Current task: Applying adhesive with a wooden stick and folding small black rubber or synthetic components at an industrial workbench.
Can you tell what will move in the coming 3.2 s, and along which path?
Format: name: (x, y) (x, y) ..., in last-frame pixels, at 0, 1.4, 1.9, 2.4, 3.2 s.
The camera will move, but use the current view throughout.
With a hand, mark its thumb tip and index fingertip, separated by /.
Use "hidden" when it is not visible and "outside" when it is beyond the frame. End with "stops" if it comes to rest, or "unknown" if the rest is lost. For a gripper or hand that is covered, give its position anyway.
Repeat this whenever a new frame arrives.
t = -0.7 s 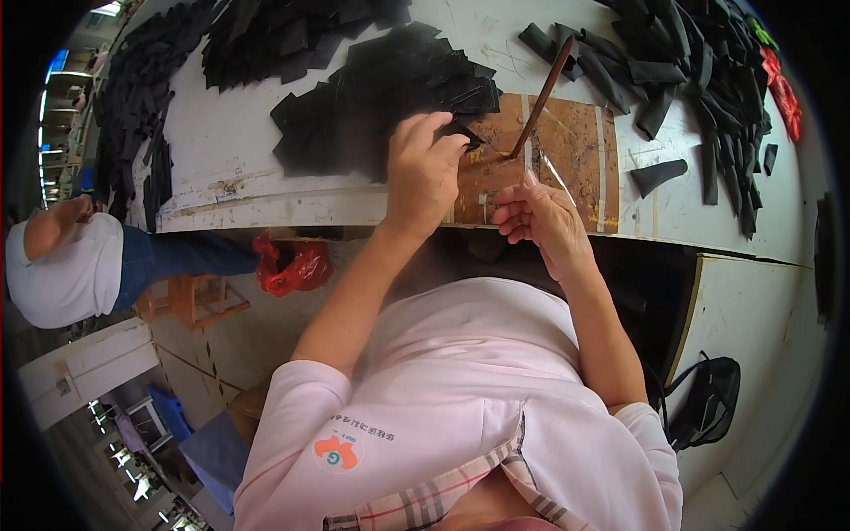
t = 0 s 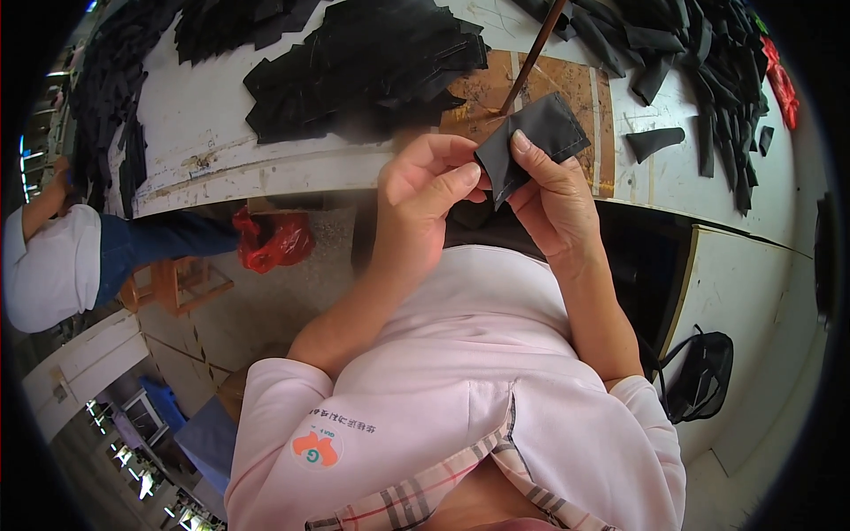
small black stitched fabric sleeve: (531, 142) (538, 145) (531, 149) (541, 142) (484, 150)
left hand: (462, 168)/(475, 145) (475, 172)/(482, 157) (483, 168)/(489, 160) (482, 169)/(485, 159) (468, 145)/(470, 134)
right hand: (522, 135)/(517, 129) (526, 138)/(525, 128) (521, 138)/(516, 133) (520, 137)/(521, 132) (495, 154)/(500, 139)

